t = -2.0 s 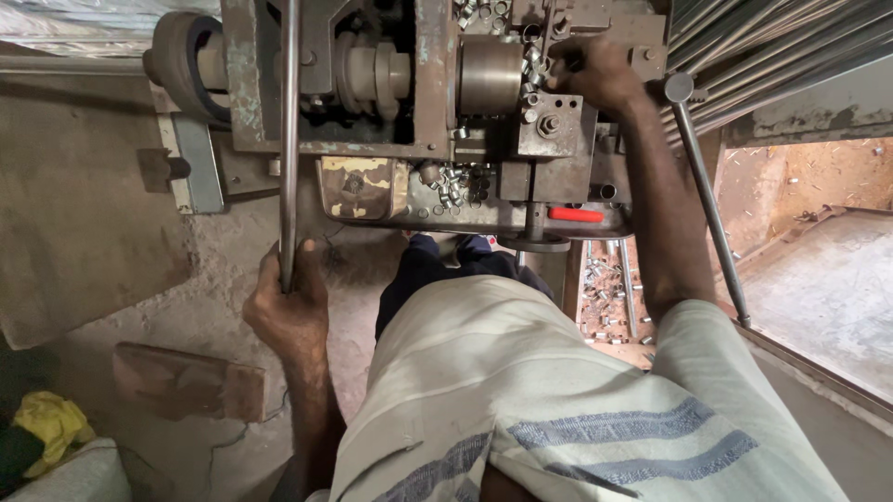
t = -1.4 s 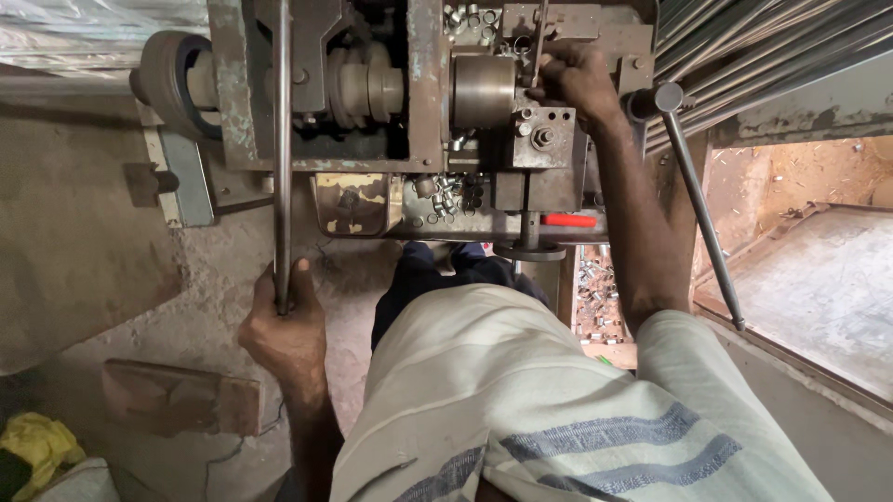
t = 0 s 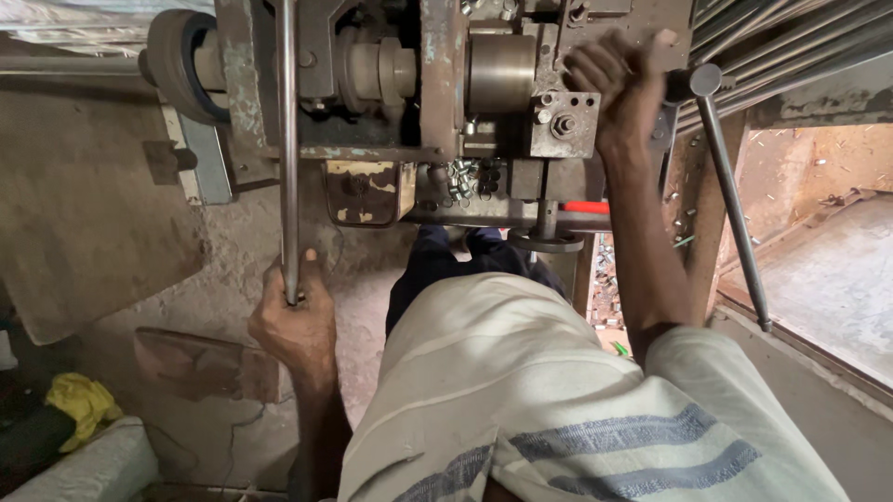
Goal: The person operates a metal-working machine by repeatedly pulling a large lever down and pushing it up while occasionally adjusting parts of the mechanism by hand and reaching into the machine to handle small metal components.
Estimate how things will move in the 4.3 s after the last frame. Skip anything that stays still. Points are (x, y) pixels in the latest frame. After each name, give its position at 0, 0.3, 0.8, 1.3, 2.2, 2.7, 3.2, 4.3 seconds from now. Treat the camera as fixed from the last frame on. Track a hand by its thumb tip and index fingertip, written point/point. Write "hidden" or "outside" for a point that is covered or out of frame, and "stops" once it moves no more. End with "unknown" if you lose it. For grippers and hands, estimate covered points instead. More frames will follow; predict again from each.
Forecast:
long steel lever: (289, 139) (301, 141) (292, 150) (292, 139) (291, 120) (276, 120) (232, 122) (276, 114)
left hand: (313, 252)/(293, 255) (325, 250)/(307, 273) (324, 264)/(324, 264) (327, 268)/(324, 272) (312, 265)/(306, 256) (314, 276)/(307, 266) (298, 280)/(282, 263) (297, 256)/(281, 248)
right hand: (641, 43)/(598, 45) (604, 197)/(607, 194) (479, 168)/(474, 131) (475, 148)/(471, 117) (476, 135)/(483, 109) (479, 252)/(473, 234) (602, 190)/(627, 173) (629, 206)/(626, 204)

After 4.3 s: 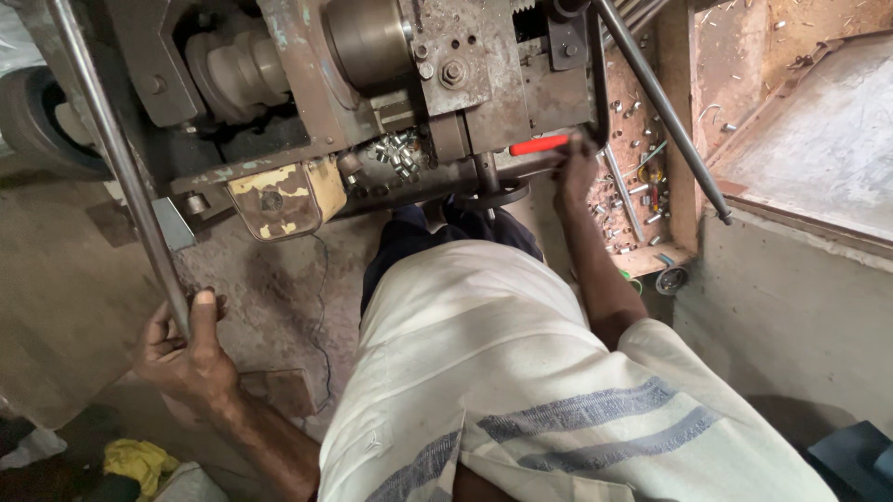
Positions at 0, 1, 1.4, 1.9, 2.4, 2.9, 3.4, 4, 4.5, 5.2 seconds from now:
long steel lever: (123, 160) (130, 153) (140, 164) (146, 171) (135, 178) (129, 174) (100, 195) (104, 201) (78, 198) (84, 203)
metal handwheel: (493, 194) (493, 194) (493, 194) (493, 194) (493, 194) (497, 199) (485, 199) (497, 214) (488, 211) (478, 208)
left hand: (201, 298)/(187, 294) (205, 295)/(188, 296) (206, 293)/(186, 295) (135, 328)/(176, 330) (59, 398)/(86, 365) (42, 393)/(60, 357) outside/(18, 386) outside/(7, 383) outside/(2, 379) outside/(10, 387)
right hand: (567, 137)/(565, 135) outside outside (567, 192)/(572, 185) (517, 222)/(518, 213) (450, 197)/(453, 202) (436, 202)/(438, 195) (490, 249)/(485, 255) (496, 240)/(491, 246) (502, 207)/(486, 224)

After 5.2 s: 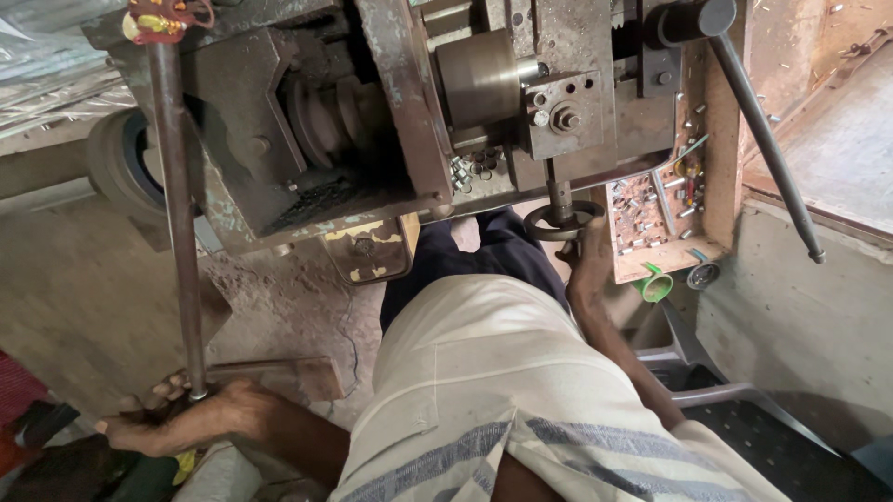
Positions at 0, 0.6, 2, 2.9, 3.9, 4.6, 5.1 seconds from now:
long steel lever: (179, 212) (177, 211) (173, 212) (184, 205) (177, 217) (182, 214) (202, 211)
left hand: (105, 430)/(131, 398) (110, 429)/(124, 396) (106, 433)/(130, 402) (113, 431)/(141, 403) (107, 431)/(134, 404) (104, 431)/(136, 404) (155, 417)/(155, 400)
right hand: (590, 222)/(566, 234) (628, 219)/(583, 237) (542, 226)/(546, 223) (542, 248)/(541, 231) (632, 211)/(600, 243) (538, 230)/(541, 229) (560, 223)/(556, 218)

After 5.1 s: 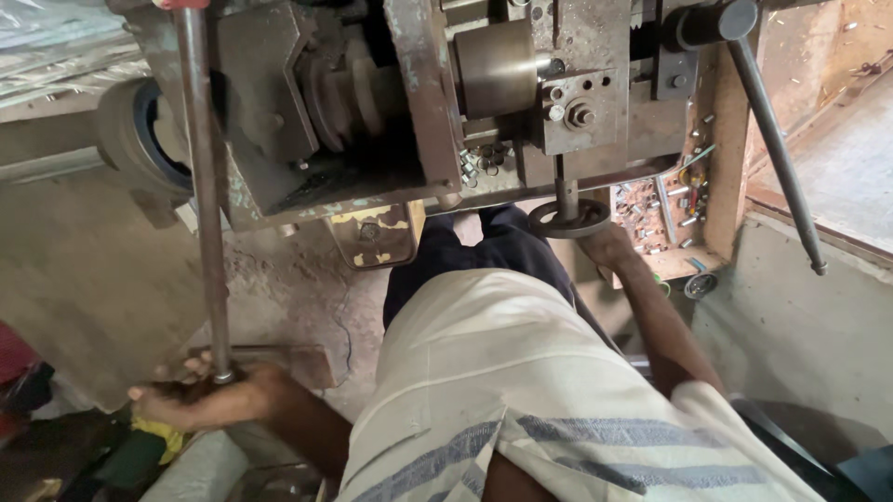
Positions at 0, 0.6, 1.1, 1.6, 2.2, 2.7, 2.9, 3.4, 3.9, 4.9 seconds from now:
long steel lever: (207, 188) (187, 187) (187, 189) (183, 189) (181, 185) (188, 185) (187, 186) (181, 196) (179, 194) (195, 185)
left hand: (152, 392)/(152, 375) (105, 399)/(132, 370) (111, 400)/(129, 370) (105, 405)/(137, 378) (119, 410)/(143, 370) (100, 401)/(127, 372) (106, 405)/(122, 371) (101, 408)/(110, 379) (103, 412)/(132, 379) (124, 401)/(156, 375)
right hand: (562, 219)/(558, 214) (554, 223)/(550, 218) (633, 208)/(589, 226) (628, 205)/(596, 232) (568, 250)/(558, 249) (536, 237)/(537, 241) (585, 232)/(578, 227) (623, 211)/(585, 214) (631, 207)/(600, 238) (564, 222)/(559, 214)

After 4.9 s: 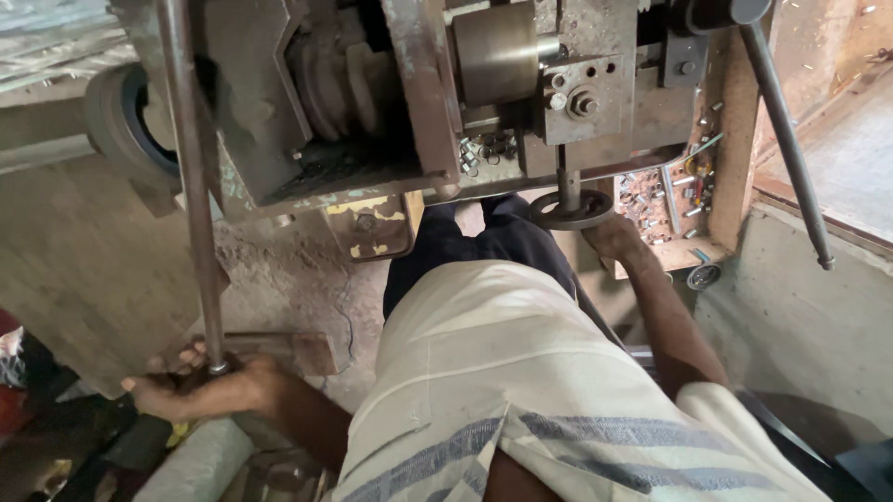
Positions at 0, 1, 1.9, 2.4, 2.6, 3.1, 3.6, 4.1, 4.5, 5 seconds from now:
left hand: (125, 394)/(157, 369) (104, 395)/(131, 367) (108, 391)/(140, 365) (133, 388)/(137, 355) (184, 387)/(133, 370) (104, 394)/(122, 363) (100, 394)/(137, 370) (107, 391)/(134, 362) (126, 395)/(108, 361) (125, 390)/(145, 364)
right hand: (568, 218)/(563, 210) (638, 204)/(595, 214) (545, 217)/(542, 215) (548, 221)/(552, 224) (550, 218)/(551, 212) (547, 228)/(548, 227) (646, 201)/(604, 213) (619, 204)/(595, 220) (592, 215)/(578, 215) (563, 215)/(550, 204)

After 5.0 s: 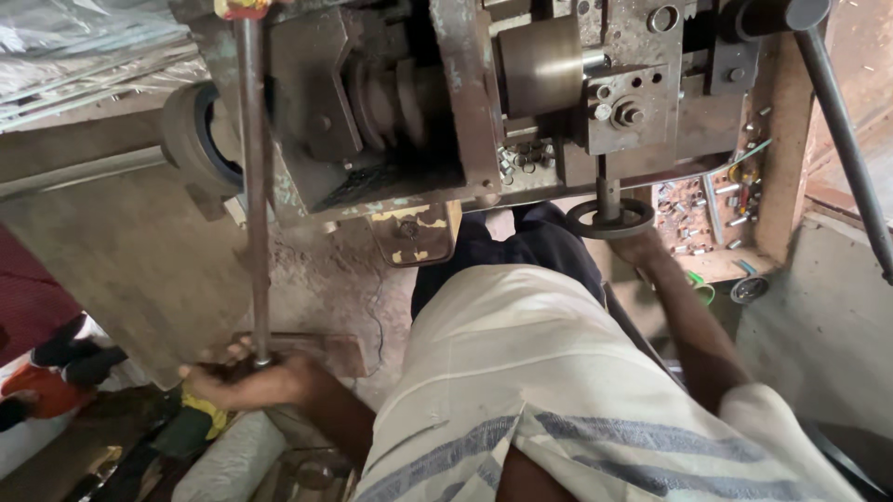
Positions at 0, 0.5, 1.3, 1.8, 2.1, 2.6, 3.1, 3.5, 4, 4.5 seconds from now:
left hand: (178, 379)/(195, 356) (156, 373)/(182, 358) (156, 374)/(183, 356) (157, 371)/(177, 353) (165, 377)/(180, 352) (158, 367)/(176, 349) (152, 376)/(169, 360) (154, 376)/(165, 356) (155, 374)/(163, 354) (192, 378)/(175, 363)
right hand: (595, 223)/(582, 212) (577, 237)/(577, 230) (677, 200)/(637, 229) (594, 220)/(590, 220) (590, 246)/(580, 242) (586, 245)/(582, 247) (638, 222)/(614, 229) (679, 208)/(635, 228) (579, 232)/(582, 226) (577, 240)/(566, 238)

